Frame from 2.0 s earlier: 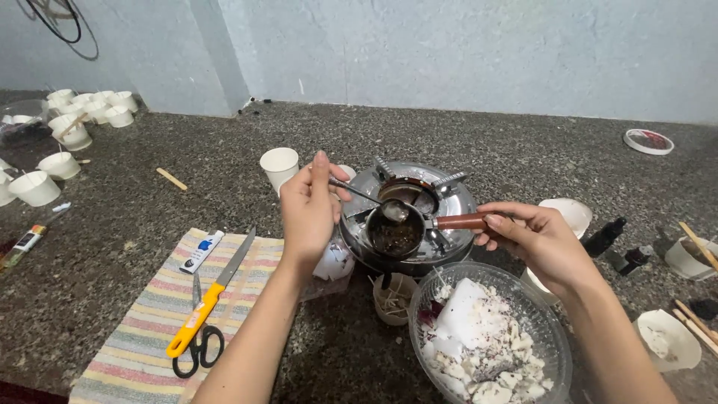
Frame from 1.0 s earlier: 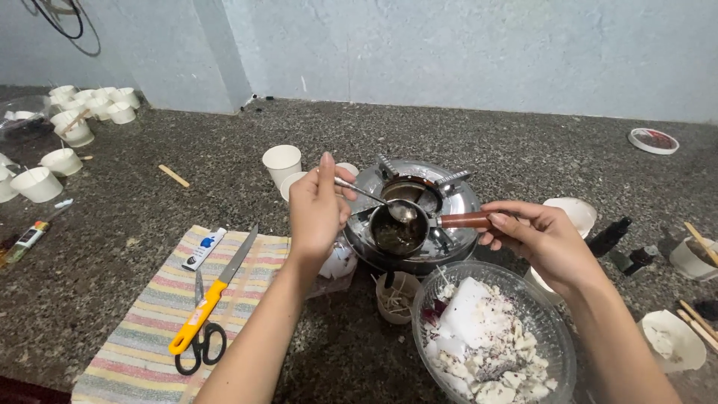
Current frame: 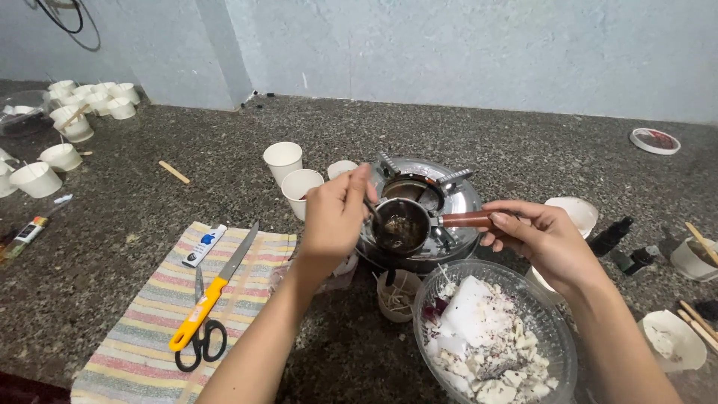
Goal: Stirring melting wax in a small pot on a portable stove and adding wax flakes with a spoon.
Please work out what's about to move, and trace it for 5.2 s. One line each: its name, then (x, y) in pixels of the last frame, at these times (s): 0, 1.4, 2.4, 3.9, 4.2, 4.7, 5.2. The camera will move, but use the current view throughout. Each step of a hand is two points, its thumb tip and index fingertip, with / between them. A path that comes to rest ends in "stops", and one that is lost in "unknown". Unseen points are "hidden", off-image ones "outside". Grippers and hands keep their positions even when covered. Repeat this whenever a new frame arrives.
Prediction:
small metal pot with wooden handle: (411, 226) (411, 226) (417, 225) (434, 205) stops
metal spoon: (374, 212) (372, 206) (380, 209) (442, 304) (443, 318) (456, 334) (458, 317)
left hand: (363, 170)/(376, 206) (363, 175)/(375, 200) (368, 190)/(384, 199) (446, 251)/(446, 285) (445, 256)/(442, 292) (457, 271)/(458, 303) (440, 247)/(446, 278)
right hand: (495, 221)/(482, 206) (495, 222)/(482, 206) (499, 213)/(483, 209) (529, 197)/(511, 194) stops

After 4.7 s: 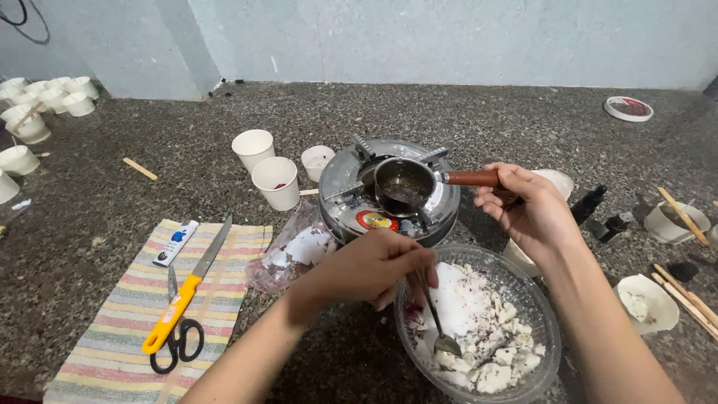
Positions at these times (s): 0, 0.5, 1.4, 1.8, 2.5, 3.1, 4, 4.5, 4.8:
small metal pot with wooden handle: (412, 184) (412, 183) (396, 173) (393, 171) stops
metal spoon: (434, 313) (436, 296) (363, 150) (380, 155) (369, 157) (370, 160) (366, 150) (364, 147) (360, 153)
left hand: (433, 250)/(435, 283) (416, 228)/(424, 258) (341, 138)/(356, 145) (382, 124)/(386, 141) (374, 120)/(372, 154) (380, 124)/(380, 152) (370, 119)/(372, 148) (365, 120)/(367, 146) (361, 116)/(364, 147)
right hand: (504, 169)/(486, 169) (505, 169)/(488, 168) (480, 177)/(464, 170) (467, 180)/(455, 172) (460, 187)/(453, 175) (456, 188)/(452, 180) (458, 184)/(459, 199) (464, 179)/(469, 206) (461, 182)/(472, 207)

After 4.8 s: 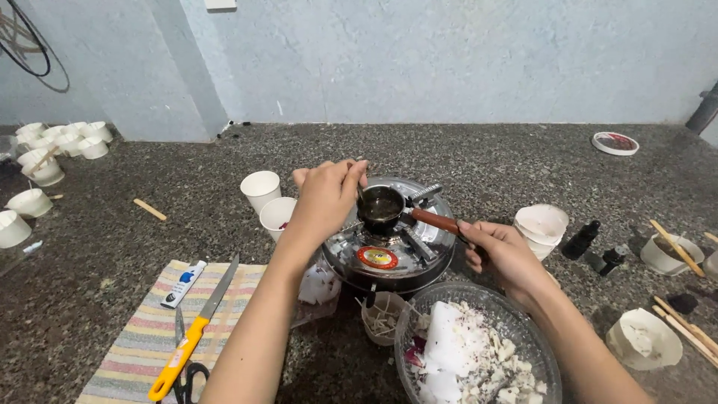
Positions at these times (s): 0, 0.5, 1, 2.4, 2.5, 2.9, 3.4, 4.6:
metal spoon: (361, 196) (366, 194) (374, 194) (376, 200) (369, 204) (375, 199) (376, 199) (368, 202)
left hand: (362, 163)/(365, 191) (367, 168)/(370, 191) (373, 172)/(379, 188) (377, 170)/(380, 201) (369, 168)/(373, 199) (374, 172)/(379, 198) (376, 173)/(379, 200) (367, 168)/(369, 198)

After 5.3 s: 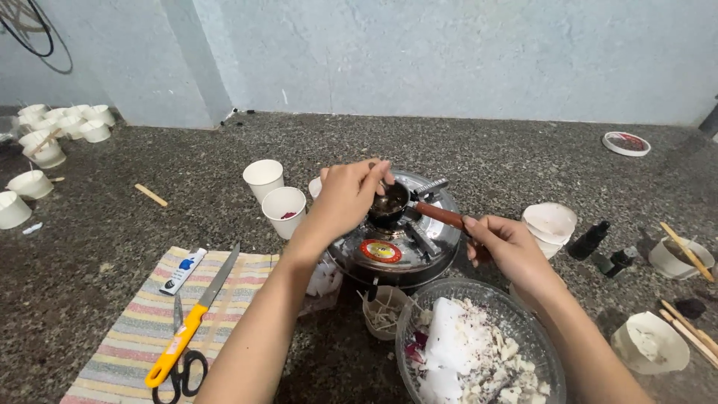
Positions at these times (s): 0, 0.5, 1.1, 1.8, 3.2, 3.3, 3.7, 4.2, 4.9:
left hand: (386, 161)/(390, 189) (388, 164)/(392, 192) (371, 158)/(373, 189) (381, 164)/(388, 188) (383, 172)/(387, 196) (378, 170)/(381, 195) (381, 169)/(383, 195) (379, 168)/(376, 195) (385, 167)/(388, 199)

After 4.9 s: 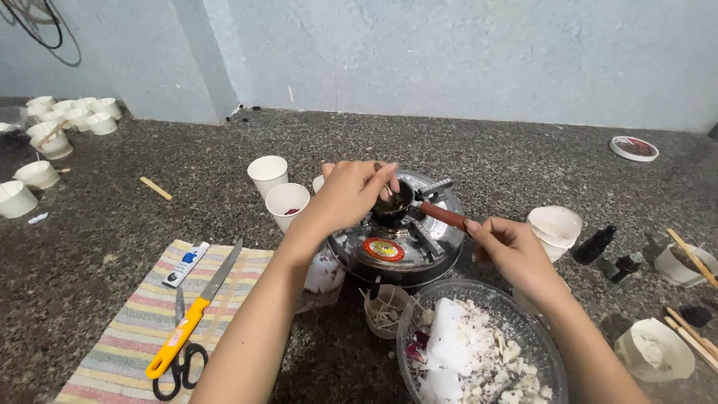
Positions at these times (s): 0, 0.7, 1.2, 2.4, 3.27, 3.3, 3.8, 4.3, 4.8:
left hand: (392, 165)/(394, 196) (396, 170)/(398, 198) (395, 170)/(397, 202) (398, 171)/(399, 198) (411, 179)/(413, 187) (410, 179)/(413, 187) (397, 167)/(397, 191) (392, 165)/(392, 192) (383, 163)/(382, 190)

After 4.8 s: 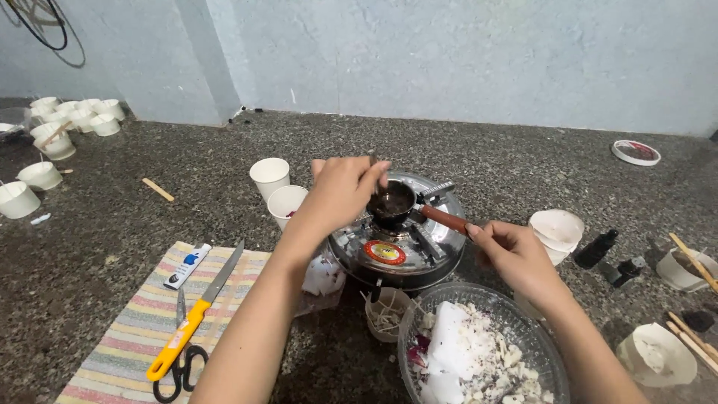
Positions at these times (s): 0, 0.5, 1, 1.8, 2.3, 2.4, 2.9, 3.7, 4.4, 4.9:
metal spoon: (379, 189) (385, 184) (392, 192) (389, 192) (379, 185) (386, 187) (393, 191) (393, 192) (391, 189) (393, 195)
left hand: (386, 166)/(384, 192) (386, 170)/(388, 193) (398, 178)/(396, 203) (393, 175)/(394, 200) (384, 168)/(384, 193) (392, 172)/(392, 194) (400, 176)/(396, 203) stops

